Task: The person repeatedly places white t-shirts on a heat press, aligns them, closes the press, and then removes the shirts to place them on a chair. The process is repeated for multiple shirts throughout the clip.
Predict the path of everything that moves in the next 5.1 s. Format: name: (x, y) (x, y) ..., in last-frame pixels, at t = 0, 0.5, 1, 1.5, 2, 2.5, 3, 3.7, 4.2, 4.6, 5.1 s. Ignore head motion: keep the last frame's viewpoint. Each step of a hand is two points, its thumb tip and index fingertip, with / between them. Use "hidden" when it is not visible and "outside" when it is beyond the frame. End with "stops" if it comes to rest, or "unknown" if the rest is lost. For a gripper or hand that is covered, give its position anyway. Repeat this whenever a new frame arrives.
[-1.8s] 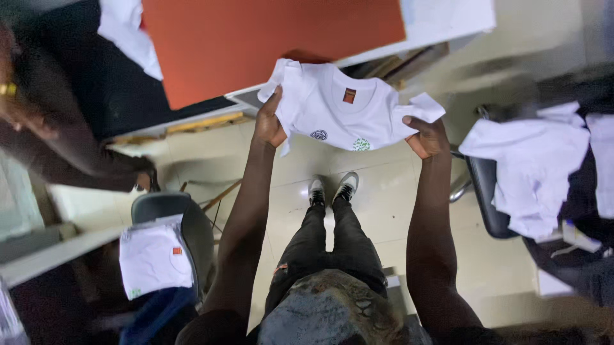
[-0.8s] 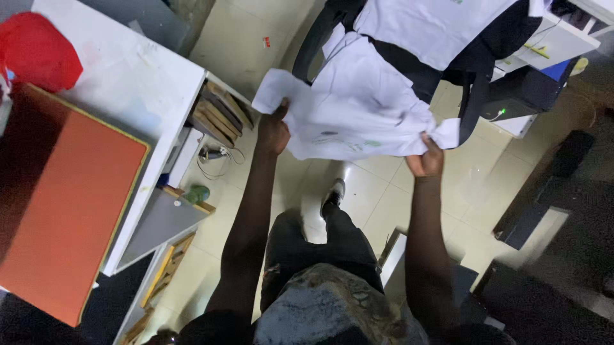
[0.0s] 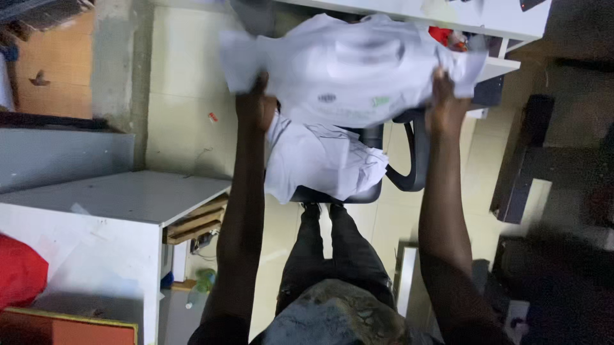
white printed t-shirt: (353, 81) (347, 49) (269, 266) stops
white printed t-shirt: hidden (321, 152) (321, 152) (308, 159) (306, 175) (311, 172) (274, 227) outside (172, 298) (190, 298) (193, 318)
left hand: (263, 87)/(262, 68) (307, 78)/(294, 37) (312, 144)/(301, 124) (317, 191)/(318, 174) (318, 181)/(316, 179) (300, 182)/(298, 177) (236, 251)/(250, 231) outside outside outside outside
right hand: (435, 71)/(445, 63) (378, 76)/(398, 40) (351, 136)/(358, 123) (322, 181)/(322, 172) (314, 173)/(322, 172) (303, 203)/(300, 197) (284, 214)/(288, 197) (194, 290)/(199, 285) (158, 285)/(163, 284) (169, 285)/(176, 280) (182, 316)/(182, 312)

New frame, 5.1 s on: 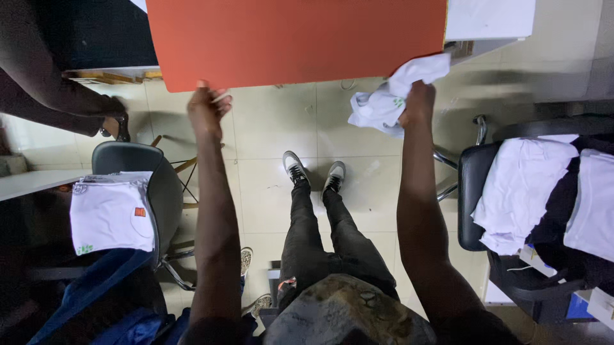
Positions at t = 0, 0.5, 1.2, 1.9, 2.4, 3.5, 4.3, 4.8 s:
white printed t-shirt: (395, 94) (348, 128) (328, 114) (328, 107) (308, 83) (296, 30) (299, 17) (300, 23)
left hand: (210, 86)/(219, 93) (312, 135)/(321, 116) (261, 112)/(262, 97) (235, 130)/(223, 124) (151, 97)/(145, 89) outside (227, 64)/(224, 80) (241, 83)/(231, 85)
right hand: (406, 81)/(398, 77) (373, 127)/(349, 117) (387, 107)/(383, 101) (406, 93)/(406, 70) (495, 35)/(499, 45) unknown

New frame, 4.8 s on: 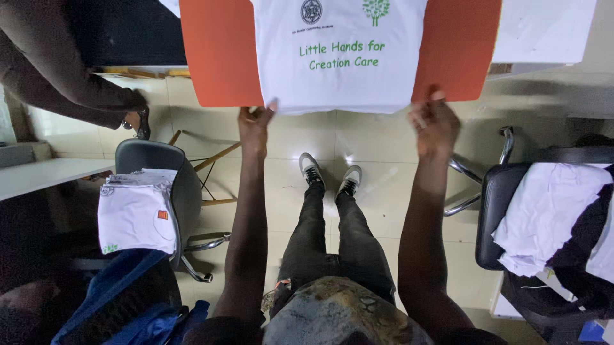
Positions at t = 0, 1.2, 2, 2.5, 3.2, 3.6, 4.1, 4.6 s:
white printed t-shirt: (340, 46) (341, 4) (339, 54) stops
left hand: (271, 101)/(261, 101) (262, 50)/(248, 78) (269, 83)/(269, 84) unknown
right hand: (431, 93)/(430, 100) (416, 48)/(421, 71) (431, 39)/(440, 30) unknown

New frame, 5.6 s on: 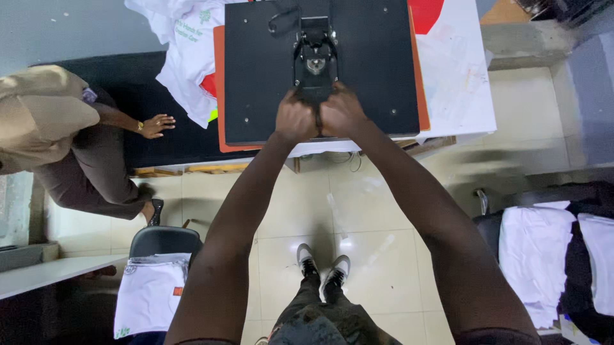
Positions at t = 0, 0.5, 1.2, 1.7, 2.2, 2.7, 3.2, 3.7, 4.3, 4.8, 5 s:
black heat press lid with lever handle: (319, 73) (320, 69) (316, 58) (317, 52) (316, 54) (322, 56) (318, 53) (318, 57) (313, 34) outside outside
left hand: (322, 110)/(317, 110) (317, 112)/(318, 109) (319, 106)/(314, 95) (318, 111)/(321, 62) (319, 70)/(297, 45) (318, 20)/(312, 57) (318, 15)/(312, 47) (308, 21)/(304, 34) outside outside outside
right hand: (316, 127)/(327, 112) (312, 109)/(315, 105) (317, 114)/(321, 102) (312, 112)/(309, 86) (318, 77)/(333, 38) (316, 19)/(326, 56) (316, 10)/(329, 40) (316, 12)/(329, 22) outside outside outside

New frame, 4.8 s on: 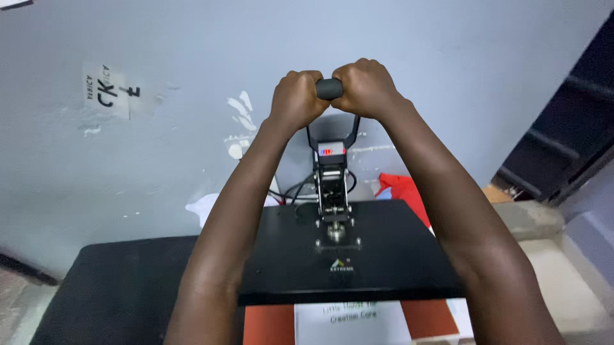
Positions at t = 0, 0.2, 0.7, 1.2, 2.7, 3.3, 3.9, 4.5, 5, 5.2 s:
white printed t-shirt: (350, 319) (350, 319) (350, 319) (350, 319) (350, 319) (350, 319) (350, 319) (350, 319) (350, 319) (349, 303)
black heat press lid with lever handle: (338, 244) (337, 234) (343, 221) (340, 237) stops
black pressure adjustment knob: hidden hidden hidden (333, 169) (335, 187) (338, 191) (338, 180) hidden hidden hidden
left hand: (317, 102)/(316, 100) (321, 81)/(319, 77) (320, 76)/(316, 63) (328, 157)/(324, 152) (365, 205)/(367, 194) (349, 207)/(343, 208) (348, 186)/(335, 185) (369, 316)/(357, 322) outside outside
right hand: (342, 100)/(346, 98) (337, 80)/(343, 74) (338, 68)/(343, 56) (330, 169)/(343, 168) (342, 198)/(318, 173) (350, 194)/(337, 185) (349, 185)/(338, 166) (368, 339)/(361, 306) (400, 341)/(408, 336) (401, 344)/(419, 344)

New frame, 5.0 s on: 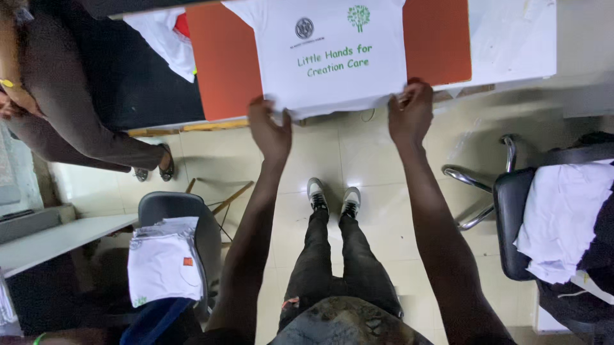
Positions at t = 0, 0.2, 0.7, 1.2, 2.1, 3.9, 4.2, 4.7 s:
white printed t-shirt: (332, 50) (336, 64) (348, 119) (344, 108) (576, 214) outside outside outside
left hand: (285, 111)/(275, 107) (284, 108)/(265, 113) (296, 146)/(284, 139) (267, 117)/(268, 118) (418, 115)/(434, 118) outside outside outside
right hand: (391, 96)/(402, 90) (390, 100)/(412, 99) (387, 142)/(391, 130) (400, 106)/(402, 105) (575, 252)/(580, 225) outside outside outside

